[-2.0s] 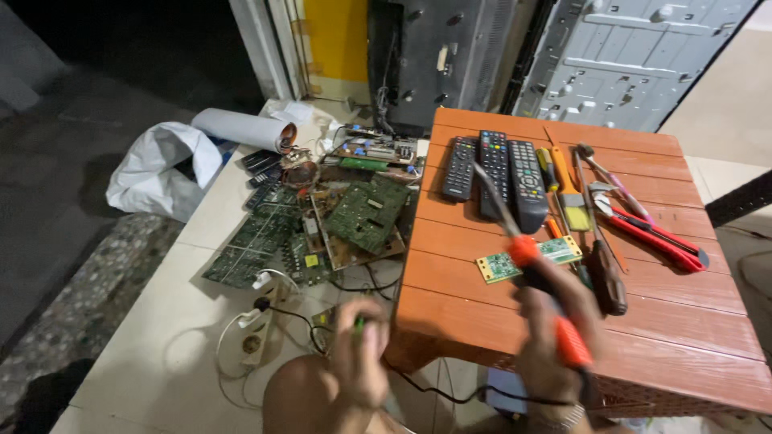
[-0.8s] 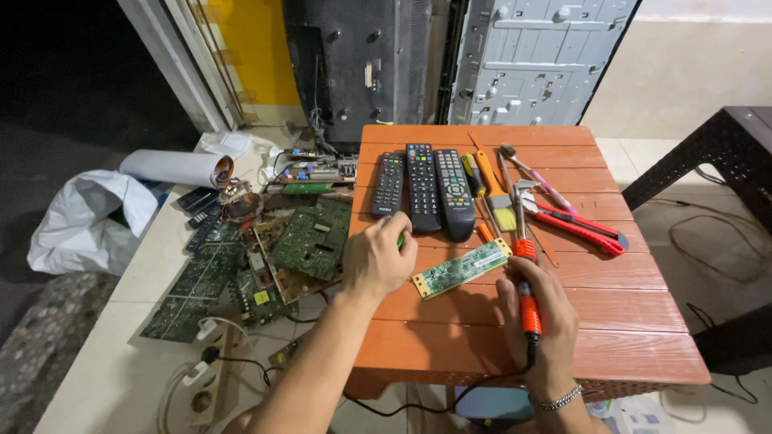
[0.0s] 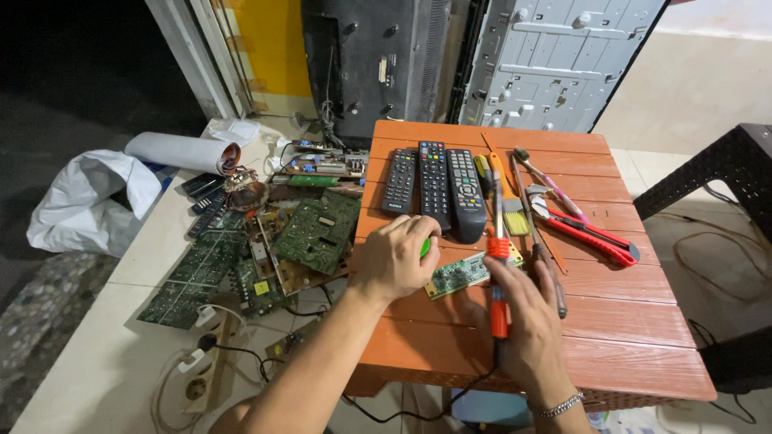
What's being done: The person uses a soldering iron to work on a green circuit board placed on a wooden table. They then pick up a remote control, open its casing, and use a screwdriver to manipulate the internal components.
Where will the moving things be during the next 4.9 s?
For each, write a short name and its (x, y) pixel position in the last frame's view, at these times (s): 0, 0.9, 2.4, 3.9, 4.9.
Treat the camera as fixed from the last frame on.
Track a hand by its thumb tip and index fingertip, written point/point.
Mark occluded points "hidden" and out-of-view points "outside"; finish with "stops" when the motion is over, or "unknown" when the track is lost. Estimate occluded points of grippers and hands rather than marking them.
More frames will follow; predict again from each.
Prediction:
orange soldering iron: (498, 270) (537, 259) (505, 258) (254, 256) (295, 257)
green solder spool: (425, 247) (430, 252) (457, 283) (389, 248) (389, 248)
left hand: (432, 237)/(435, 236) (438, 242)/(442, 241) (472, 269)/(472, 262) (263, 255)/(260, 264) (287, 219)/(283, 224)
right hand: (481, 299)/(492, 258) (501, 285)/(530, 249) (493, 272)/(496, 252) (522, 295)/(527, 268) (569, 261)/(569, 233)

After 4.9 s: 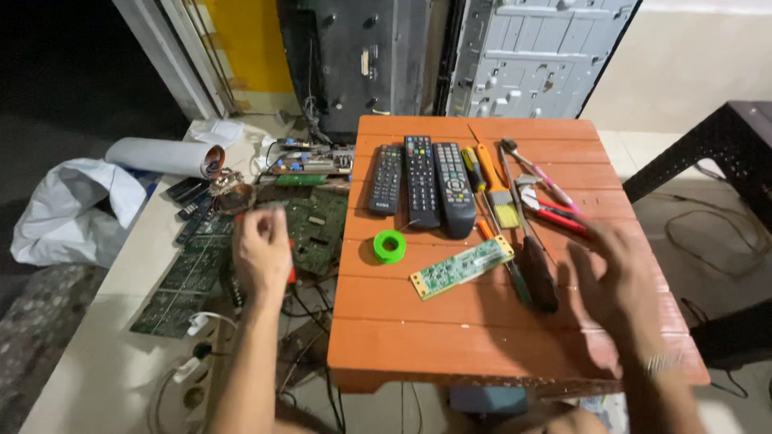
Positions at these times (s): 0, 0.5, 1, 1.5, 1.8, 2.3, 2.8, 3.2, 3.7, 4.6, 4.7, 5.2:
narrow green circuit board: (462, 266) (469, 265) (473, 154) (504, 158) (507, 161) (507, 153) (482, 147) (464, 141) (473, 148) stops
red utility knife: (558, 216) (592, 227) (610, 212) (526, 216) (526, 221) (575, 219) (566, 235) (566, 235) (566, 235) (566, 235) (566, 235) (579, 251)
pink toothbrush: (539, 174) (539, 174) (539, 174) (539, 174) (539, 174) (539, 174) (553, 165) (537, 175) (515, 183) (540, 185) (532, 180) (532, 180)
left hand: (285, 215)/(281, 220) (445, 291)/(428, 265) (464, 192)/(472, 183) (481, 210)/(492, 195) (476, 214)/(488, 199) (458, 197)/(459, 188) (456, 192)/(455, 190) (452, 189)/(450, 187) stops
right hand: (573, 249)/(571, 220) (581, 235)/(587, 215) (583, 211)/(591, 189) (524, 225)/(524, 200) (521, 229)/(522, 208) (573, 211)/(582, 207) (562, 184)/(574, 197) (558, 186)/(565, 205) (542, 194)/(548, 206) (577, 193)/(575, 193) (575, 196)/(574, 195) (548, 209)/(554, 220)

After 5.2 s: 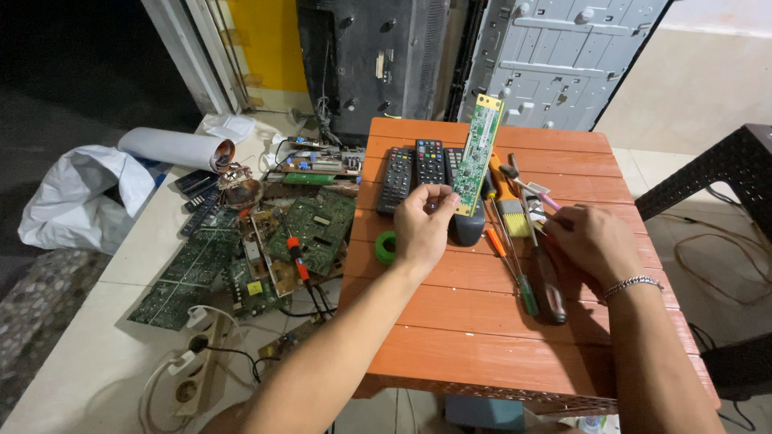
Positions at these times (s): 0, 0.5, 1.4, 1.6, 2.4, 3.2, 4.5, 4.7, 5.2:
narrow green circuit board: (478, 156) (477, 154) (527, 192) (519, 194) (497, 198) stops
red utility knife: (587, 265) (600, 283) (582, 214) (580, 217) (568, 196) (581, 202) (590, 210) stops
left hand: (455, 195)/(455, 194) (456, 194)/(455, 194) (507, 238)/(505, 225) (514, 197)/(514, 198) (495, 181)/(494, 187) (495, 180)/(496, 188) (495, 186)/(494, 195) stops
right hand: (552, 224)/(557, 235) (547, 229)/(555, 234) (528, 207)/(541, 191) (526, 205)/(542, 189) (525, 196)/(522, 192) (513, 205)/(518, 204) stops

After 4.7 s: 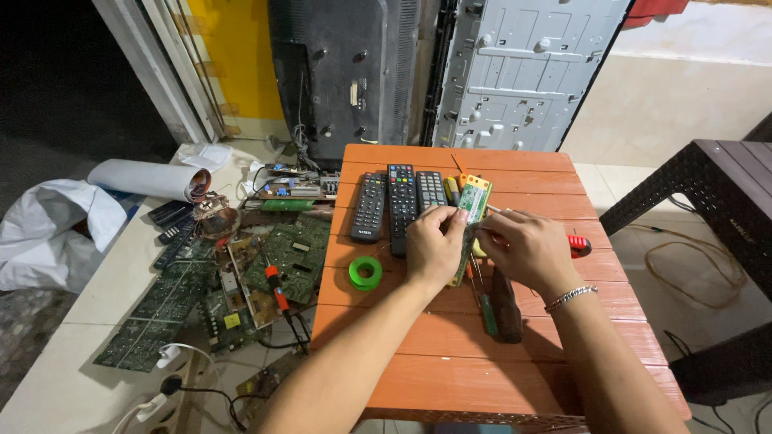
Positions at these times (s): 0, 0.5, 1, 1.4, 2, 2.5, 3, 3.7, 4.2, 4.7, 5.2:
red utility knife: (539, 236) (537, 237) (556, 237) (535, 240) (537, 240) (538, 239) (545, 238) (555, 236) (532, 228) (537, 230) (542, 226)
right hand: (483, 231)/(487, 231) (482, 231)/(486, 232) (509, 207)/(512, 212) (485, 226)/(489, 223) (480, 230)/(486, 228) (482, 228)/(490, 229) (491, 221)/(497, 225) (507, 215)/(516, 213) (498, 214)/(502, 211) (501, 213)/(506, 210) (505, 209)/(510, 207)

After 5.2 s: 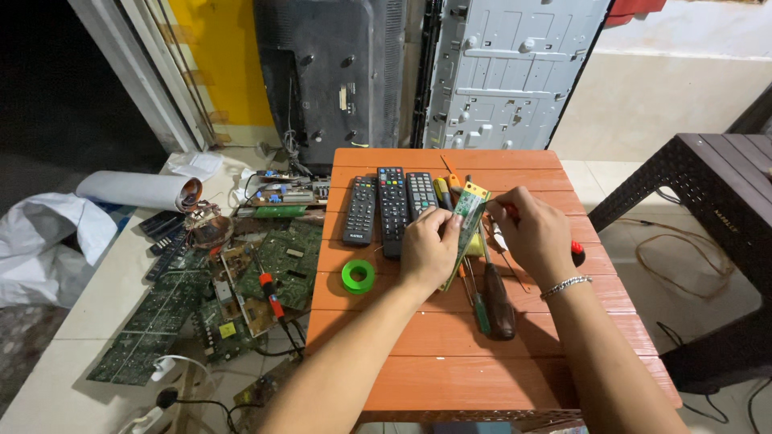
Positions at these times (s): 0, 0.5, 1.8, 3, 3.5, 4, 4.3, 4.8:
narrow green circuit board: (462, 235) (463, 231) (454, 233) (461, 246) (458, 258) stops
red utility knife: (531, 224) (531, 226) (522, 205) (518, 219) (525, 218) (579, 203) (572, 197) (555, 198)
left hand: (457, 215)/(456, 226) (458, 214)/(455, 226) (446, 195)/(477, 214) (481, 229)/(465, 208) (416, 208)/(425, 190) (380, 206)/(375, 176) (378, 206)/(357, 182) (364, 210)/(348, 181)
right hand: (494, 208)/(499, 206) (493, 212)/(501, 207) (506, 201)/(510, 189) (502, 231)/(516, 225) (508, 234)/(524, 229) (551, 185)/(574, 173) (556, 188)/(564, 186) (534, 191)/(545, 193)

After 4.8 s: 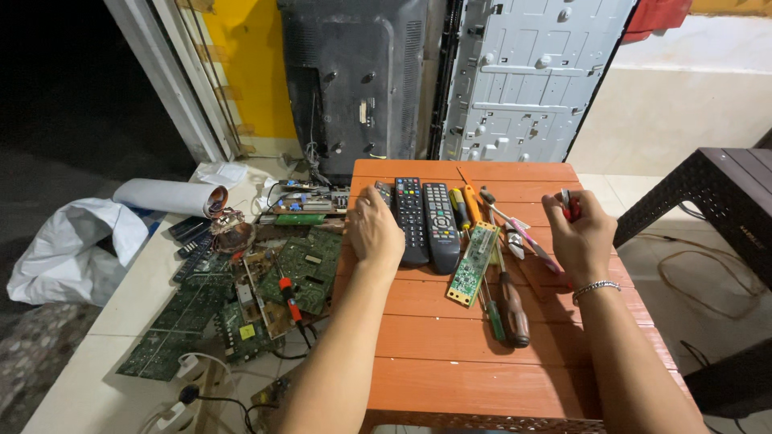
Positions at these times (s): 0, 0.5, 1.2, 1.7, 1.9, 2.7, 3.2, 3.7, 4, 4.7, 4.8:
red utility knife: (569, 207) (590, 198) (501, 232) hidden hidden hidden hidden hidden hidden (546, 229) (544, 220)
pink toothbrush: (522, 233) (522, 233) (522, 233) (522, 233) (514, 223) (489, 218) (488, 219) (493, 238) (537, 222) (526, 238) (526, 238)
small black remote control: (380, 210) (399, 191) (450, 209) (423, 203) (428, 204) (437, 194) (433, 188) (388, 178) (420, 188) (423, 198) (428, 198)
left hand: (381, 216)/(367, 188) (399, 178)/(405, 182) (437, 191)/(464, 198) (412, 190)/(429, 194) (409, 188)/(438, 198) (431, 184)/(443, 208) (421, 181)/(435, 206) (377, 171)/(403, 186) (399, 176)/(434, 179) (418, 183)/(424, 184) (427, 186)/(429, 189)
right hand: (548, 201)/(560, 203) (587, 198)/(571, 191) (490, 230)/(489, 220) (537, 229)/(545, 218) (526, 229)/(536, 224) (501, 222)/(505, 220) (503, 222)/(509, 225) (503, 238)/(513, 248) (539, 228)/(540, 221) (520, 240)/(535, 223) (516, 230)/(533, 215)

